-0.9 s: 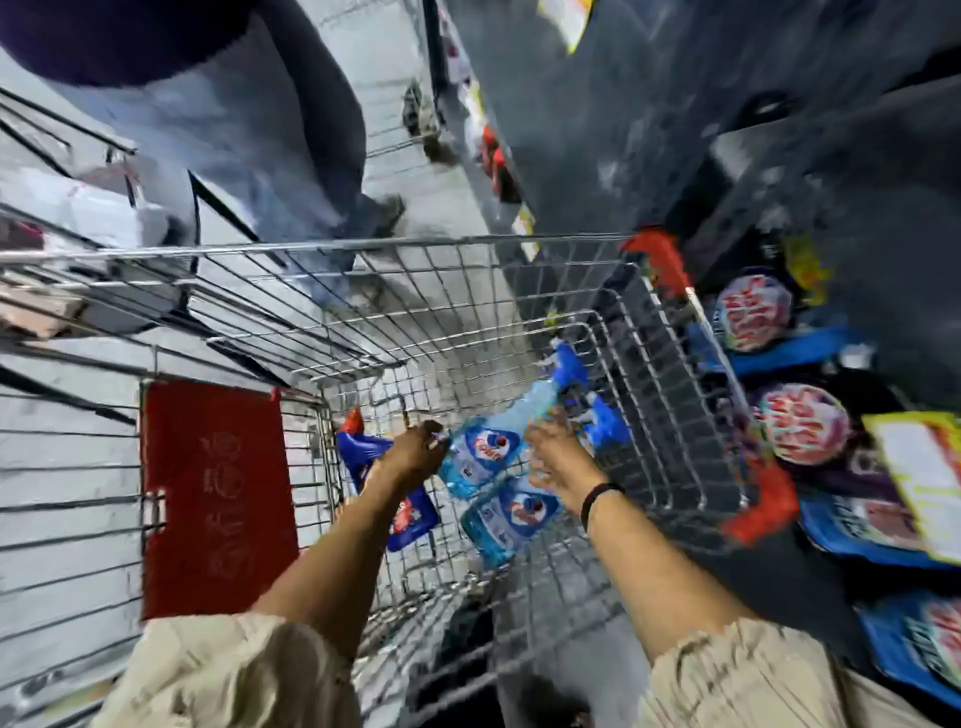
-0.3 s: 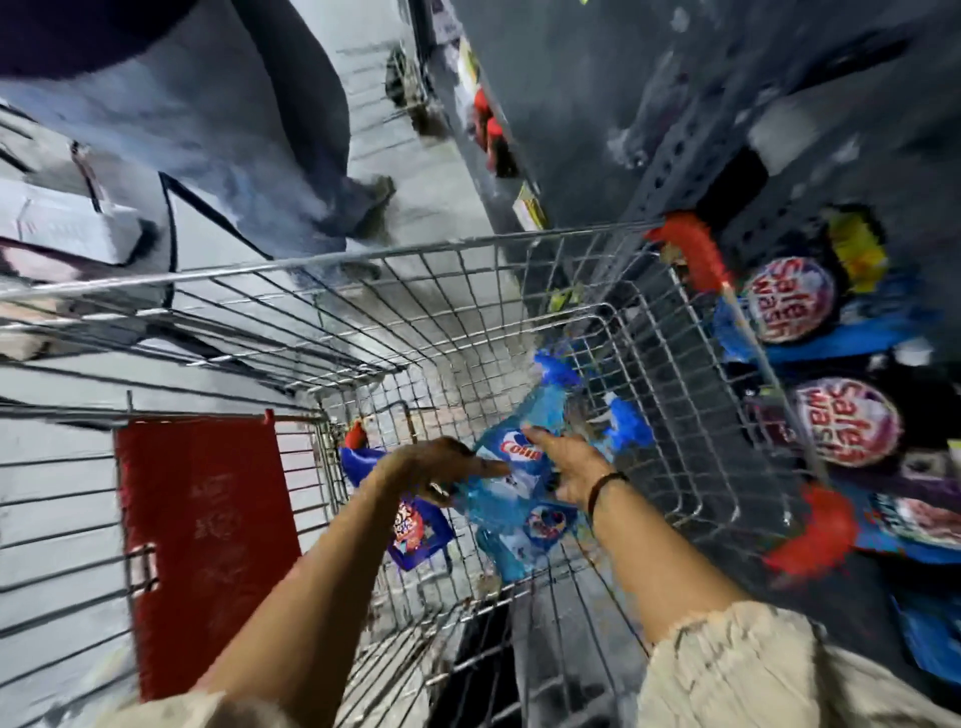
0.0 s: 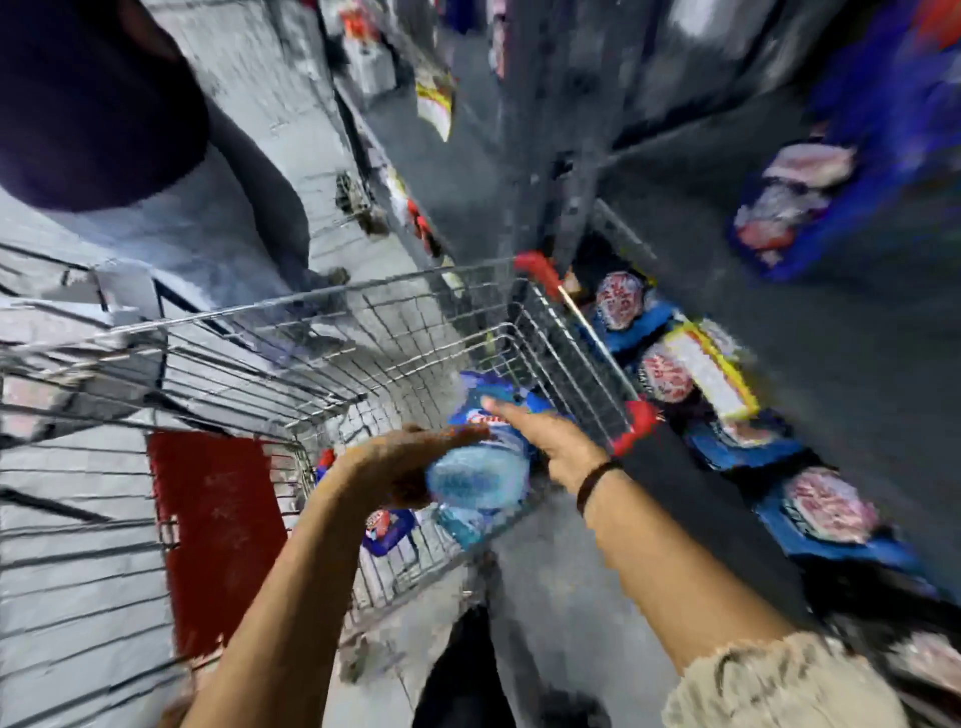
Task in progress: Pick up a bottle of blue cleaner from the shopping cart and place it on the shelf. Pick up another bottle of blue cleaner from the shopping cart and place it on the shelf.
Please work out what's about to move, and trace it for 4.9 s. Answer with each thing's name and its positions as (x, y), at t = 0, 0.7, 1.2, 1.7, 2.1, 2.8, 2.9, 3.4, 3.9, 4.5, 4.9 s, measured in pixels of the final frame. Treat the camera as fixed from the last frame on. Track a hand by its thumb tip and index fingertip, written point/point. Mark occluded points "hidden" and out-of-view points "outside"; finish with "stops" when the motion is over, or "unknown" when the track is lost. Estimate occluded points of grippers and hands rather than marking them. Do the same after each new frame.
light blue spray bottle: (468, 522) (468, 522) (468, 522) (468, 522) (468, 522) (485, 457) (481, 439) (614, 497) outside outside outside
left hand: (506, 437)/(476, 445) outside outside outside (492, 336)/(493, 344) (478, 483)/(461, 492) (479, 455)/(467, 472) (608, 464)/(593, 503) outside outside (941, 424)/(926, 383)

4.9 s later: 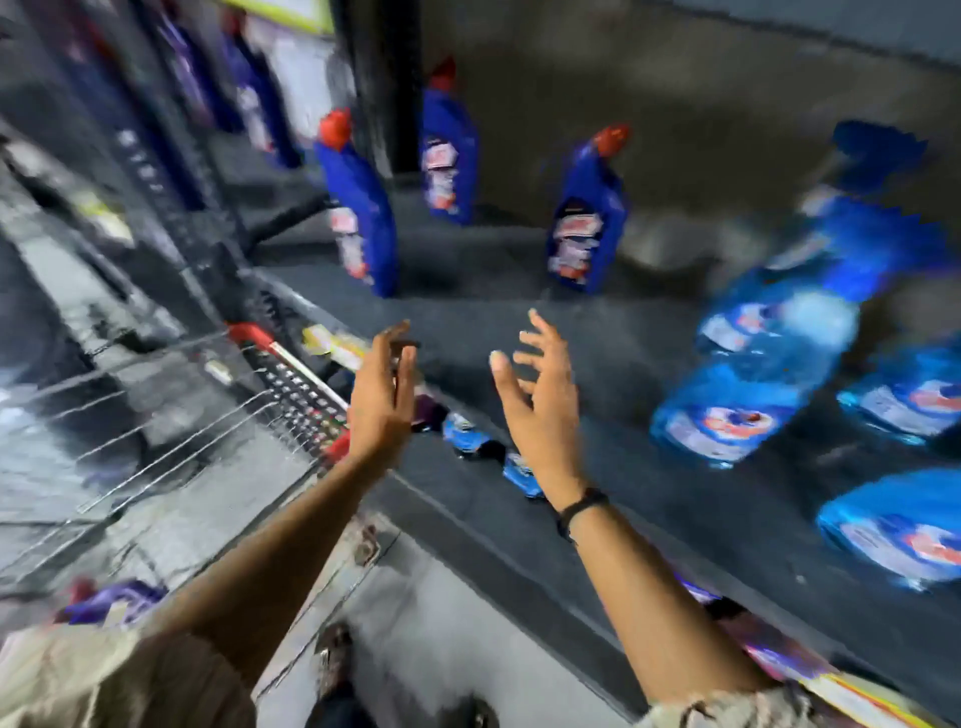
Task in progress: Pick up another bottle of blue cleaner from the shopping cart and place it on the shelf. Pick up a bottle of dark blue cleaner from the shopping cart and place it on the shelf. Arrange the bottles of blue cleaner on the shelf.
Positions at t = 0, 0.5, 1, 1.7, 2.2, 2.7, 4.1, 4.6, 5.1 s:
light blue spray bottle: (905, 525) (905, 525) (905, 525) (905, 525) (905, 525) (905, 525) (905, 525) (905, 525) (931, 476)
light blue spray bottle: (766, 375) (766, 375) (766, 375) (766, 375) (766, 375) (766, 375) (747, 374) (722, 367) (722, 367)
dark blue bottle with red cap: (113, 603) (106, 618) (123, 624) (160, 492) (492, 323) (518, 311) (506, 288) stops
left hand: (409, 347)/(411, 328) (72, 612)/(74, 639) (106, 623)/(120, 627) (138, 461)/(135, 495) (471, 354)/(446, 331) (486, 375)/(491, 311) (676, 461)/(678, 392) (623, 455)/(618, 422) (847, 568)/(829, 494)
right hand: (494, 354)/(525, 314) (159, 520)/(153, 515) (123, 625)/(146, 618) (159, 475)/(153, 492) (468, 395)/(509, 340) (497, 377)/(543, 332) (682, 460)/(724, 452) (732, 485)/(753, 483) (854, 561)/(918, 549)

